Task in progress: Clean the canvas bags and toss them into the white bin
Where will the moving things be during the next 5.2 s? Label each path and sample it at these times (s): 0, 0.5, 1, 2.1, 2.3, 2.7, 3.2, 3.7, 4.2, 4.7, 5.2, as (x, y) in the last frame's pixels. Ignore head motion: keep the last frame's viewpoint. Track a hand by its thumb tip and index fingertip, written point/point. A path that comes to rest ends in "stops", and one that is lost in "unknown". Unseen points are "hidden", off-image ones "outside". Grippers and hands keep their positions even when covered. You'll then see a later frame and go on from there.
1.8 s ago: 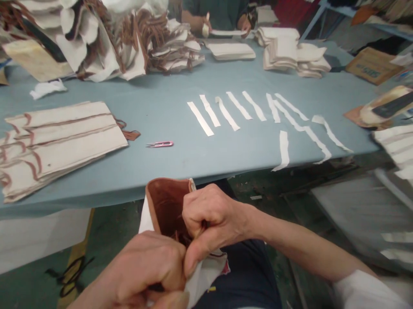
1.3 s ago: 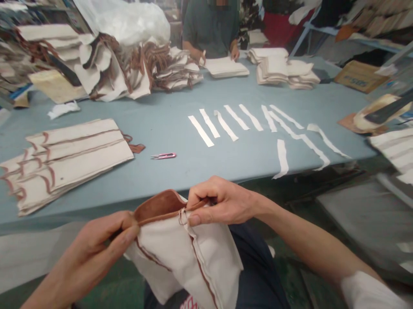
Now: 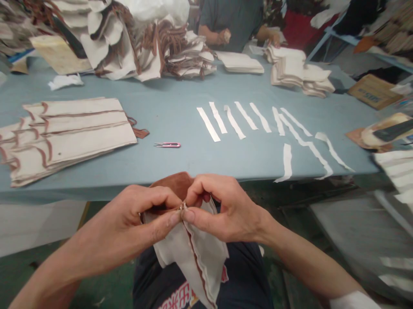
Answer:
cream canvas bag with brown lining: (190, 245) (187, 250) (184, 248) (171, 229) (173, 230) (175, 238) (177, 238) (178, 238) (174, 236) (176, 239) (179, 239)
left hand: (184, 212)/(175, 229) (180, 209)/(178, 225) (183, 217)/(168, 223) (174, 202)/(170, 223) (174, 204)/(169, 225) (171, 208)/(161, 230) (179, 217)/(167, 228) (174, 212)/(161, 225) (163, 218)/(160, 238) (153, 225)/(161, 232) (162, 221)/(169, 229)
right hand: (182, 212)/(193, 212) (185, 212)/(188, 212) (187, 208)/(187, 209) (181, 205)/(183, 209) (180, 207)/(182, 212) (179, 217)/(183, 216) (182, 217)/(185, 214) (183, 215)/(184, 213) (164, 223)/(176, 203) (162, 213)/(161, 218) (168, 210)/(172, 213)

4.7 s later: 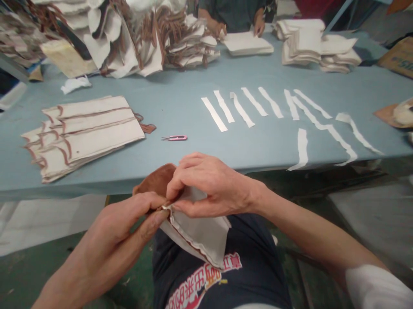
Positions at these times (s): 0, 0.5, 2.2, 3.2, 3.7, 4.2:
cream canvas bag with brown lining: (187, 225) (190, 225) (196, 228) (196, 224) (203, 226) (199, 232)
left hand: (164, 212)/(172, 219) (172, 208)/(180, 215) (168, 199)/(170, 209) (160, 208)/(176, 214) unknown
right hand: (172, 201)/(171, 205) (178, 197)/(182, 201) (178, 203)/(180, 201) (178, 203)/(181, 204) (180, 214)/(186, 208) (184, 215)/(188, 211)

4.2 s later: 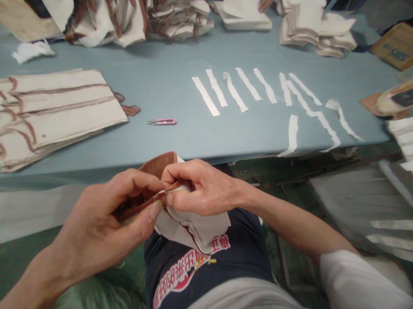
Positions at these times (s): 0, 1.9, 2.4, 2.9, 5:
cream canvas bag with brown lining: (187, 219) (200, 223) (190, 221) (188, 224) (191, 210)
left hand: (153, 200)/(159, 198) (163, 187)/(168, 191) (164, 196)/(165, 200) (168, 198)/(157, 218) (127, 188)/(140, 196)
right hand: (170, 202)/(174, 198) (184, 194)/(185, 195) (180, 194)/(187, 197) (179, 194)/(189, 202) (210, 187)/(211, 186)

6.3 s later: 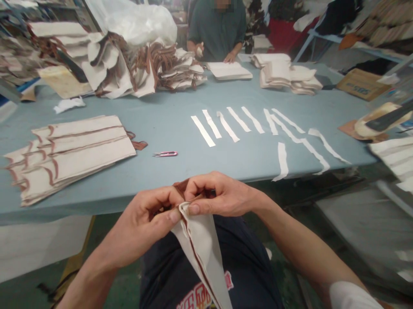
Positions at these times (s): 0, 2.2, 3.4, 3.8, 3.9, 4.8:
cream canvas bag with brown lining: (197, 245) (192, 252) (182, 253) (182, 252) (182, 253) (195, 250)
left hand: (192, 209)/(182, 223) (155, 233)/(177, 222) (165, 228)/(171, 229) (170, 224)/(166, 238) (168, 223)/(162, 238) (180, 217)/(171, 234)
right hand: (182, 218)/(194, 210) (165, 218)/(191, 219) (167, 242)/(193, 235) (181, 224)/(184, 234) (181, 223)/(184, 234) (190, 213)/(192, 219)

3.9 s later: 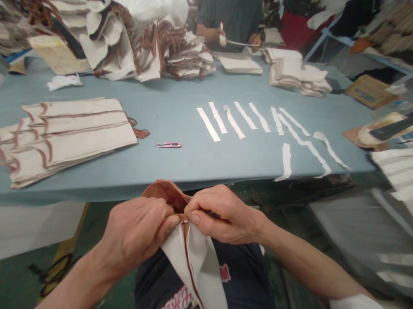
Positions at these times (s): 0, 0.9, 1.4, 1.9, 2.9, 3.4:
cream canvas bag with brown lining: (188, 249) (202, 247) (213, 236) (210, 244) (191, 241) (183, 224)
left hand: (174, 218)/(166, 232) (187, 212)/(177, 229) (207, 208)/(181, 240) (197, 222)/(183, 252) (174, 217)/(157, 237) (170, 206)/(161, 219)
right hand: (188, 219)/(190, 230) (198, 209)/(198, 215) (200, 216)/(208, 218) (194, 229)/(208, 214) (171, 198)/(187, 196) (164, 188)/(168, 184)

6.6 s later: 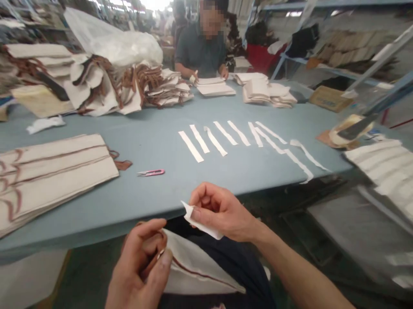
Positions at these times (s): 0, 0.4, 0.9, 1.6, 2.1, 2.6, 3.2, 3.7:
cream canvas bag with brown lining: (187, 266) (177, 273) (173, 272) (177, 269) (177, 265) (178, 268) (181, 273) (178, 268)
white fabric strip: (200, 221) (168, 233) (155, 235) (157, 237) (161, 234) (165, 239) (169, 249) (172, 239)
left hand: (167, 241)/(159, 226) (171, 239)/(171, 249) (161, 241)/(166, 243) (163, 246)/(163, 247) (164, 239)/(166, 244) (170, 244)/(173, 244) (172, 253)/(179, 254) (174, 247)/(176, 260)
right hand: (184, 217)/(193, 209) (176, 236)/(172, 231) (145, 256)/(163, 238) (152, 254)/(171, 241) (164, 245)/(175, 239) (171, 239)/(175, 241) (170, 254)/(180, 250) (195, 211)/(195, 216)

